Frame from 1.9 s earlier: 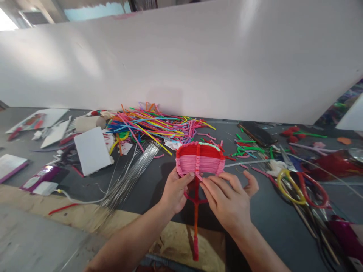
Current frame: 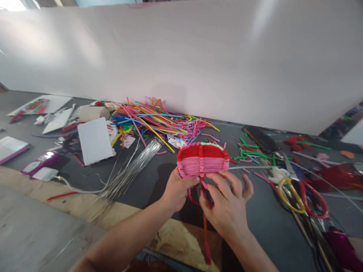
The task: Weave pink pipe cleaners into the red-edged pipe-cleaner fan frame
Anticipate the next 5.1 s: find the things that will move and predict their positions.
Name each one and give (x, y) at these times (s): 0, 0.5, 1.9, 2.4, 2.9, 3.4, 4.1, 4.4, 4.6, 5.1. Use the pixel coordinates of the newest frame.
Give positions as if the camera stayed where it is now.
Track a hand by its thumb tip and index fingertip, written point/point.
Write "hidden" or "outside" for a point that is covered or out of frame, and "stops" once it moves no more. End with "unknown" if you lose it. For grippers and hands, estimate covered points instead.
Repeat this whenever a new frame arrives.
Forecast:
red and pink pipe-cleaner fan: (202, 168) (201, 168) (212, 170) (215, 171) (214, 171) (201, 161) (196, 179) (208, 171) stops
left hand: (203, 179)/(199, 166) (199, 176)/(195, 164) (200, 171)/(203, 174) (202, 174)/(202, 180) (204, 176)/(204, 175) (192, 170)/(194, 167) (209, 188)/(211, 204) (202, 187)/(201, 182) (203, 183)/(203, 183) (202, 177)/(198, 178)
right hand: (202, 188)/(205, 187) (200, 188)/(203, 188) (221, 179)/(219, 178) (224, 180)/(223, 178) (222, 179)/(221, 178) (262, 174)/(260, 163) (220, 178)/(215, 173) (232, 170)/(228, 169) stops

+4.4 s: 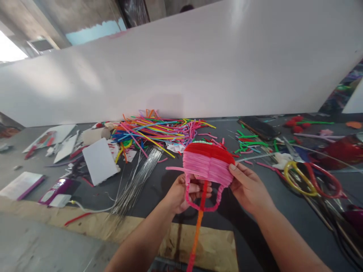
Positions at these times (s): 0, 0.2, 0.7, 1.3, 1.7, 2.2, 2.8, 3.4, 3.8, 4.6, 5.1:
red and pink pipe-cleaner fan: (207, 171) (207, 171) (204, 172) (199, 169) (201, 169) (203, 170) (203, 170) (199, 167) (197, 167) (198, 171) (201, 169)
left hand: (203, 188)/(203, 182) (203, 183)/(205, 183) (202, 178)/(200, 179) (198, 174)/(195, 176) (199, 175)/(197, 177) (202, 178)/(200, 177) (203, 177)/(202, 179) (196, 172)/(192, 173) (197, 172)/(192, 174) (204, 179)/(205, 179) (203, 179)/(202, 179)
right hand: (229, 165)/(227, 165) (229, 166)/(227, 165) (227, 167)/(225, 167) (216, 180)/(212, 169) (216, 178)/(214, 164) (213, 180)/(212, 179) (216, 175)/(213, 179) (217, 176)/(212, 175) (219, 173)/(213, 175) (215, 178)/(208, 172) (215, 177)/(209, 174)

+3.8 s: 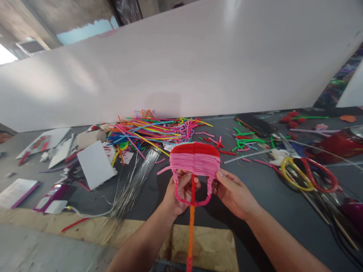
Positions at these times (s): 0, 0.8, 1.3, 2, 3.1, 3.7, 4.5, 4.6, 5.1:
left hand: (193, 173)/(189, 175) (201, 179)/(203, 180) (200, 180)/(199, 180) (197, 177)/(194, 177) (195, 172)/(198, 173) (198, 177)/(198, 175) (200, 178)/(198, 176) (199, 177)/(197, 176) (199, 177)/(197, 173)

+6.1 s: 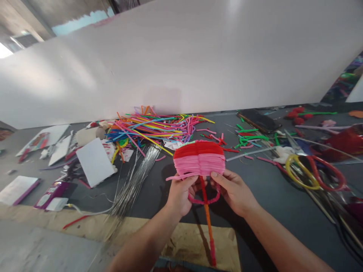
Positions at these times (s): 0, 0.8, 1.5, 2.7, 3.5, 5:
red and pink pipe-cleaner fan: (200, 166) (196, 165) (204, 170) (210, 175) (209, 173) (206, 163)
left hand: (198, 174)/(198, 172) (194, 171)/(193, 170) (202, 175)/(199, 173) (206, 179)/(205, 181) (206, 180)/(206, 181) (196, 179)/(203, 167)
right hand: (212, 174)/(210, 176) (219, 167)/(214, 171) (206, 185)/(204, 176) (207, 184)/(202, 177) (211, 175)/(211, 180) (208, 188)/(199, 175)

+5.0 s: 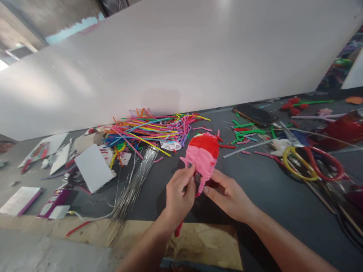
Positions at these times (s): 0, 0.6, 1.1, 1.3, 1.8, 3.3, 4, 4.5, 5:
red and pink pipe-cleaner fan: (201, 162) (206, 162) (203, 164) (202, 164) (198, 168) (192, 165) (192, 163) (194, 163) (195, 164)
left hand: (192, 179)/(198, 166) (197, 183)/(205, 169) (183, 177)/(181, 167) (182, 178)/(183, 167) (198, 175)/(198, 173) (193, 171)/(194, 170) (194, 173)/(194, 171) (195, 174)/(195, 171) (197, 177)/(197, 172)
right hand: (204, 187)/(194, 174) (207, 175)/(209, 172) (210, 176)/(210, 174) (209, 176)/(209, 175) (205, 180)/(203, 180) (204, 184)/(202, 176) (200, 187)/(195, 176) (204, 181)/(201, 174) (205, 177)/(203, 176)

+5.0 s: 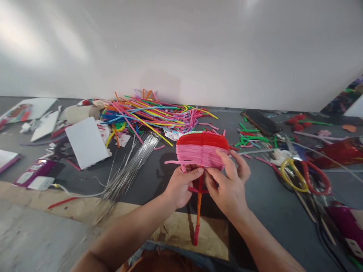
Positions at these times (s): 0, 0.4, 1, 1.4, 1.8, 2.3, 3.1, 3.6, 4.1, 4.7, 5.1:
left hand: (204, 170)/(203, 166) (206, 170)/(205, 166) (204, 168)/(203, 169) (204, 174)/(205, 168) (202, 169)/(201, 165) (204, 172)/(204, 169) (204, 174)/(204, 173) (204, 175)/(206, 173) (206, 174)/(204, 169) (204, 172)/(201, 171) (202, 171)/(197, 169)
right hand: (209, 172)/(207, 170) (211, 171)/(210, 171) (205, 173)/(205, 173) (205, 178)/(206, 176) (212, 177)/(203, 171) (217, 165)/(212, 167) (215, 166)/(212, 170) (216, 166)/(213, 170) (215, 167)/(213, 170) (220, 164)/(212, 170) (215, 169)/(213, 172)

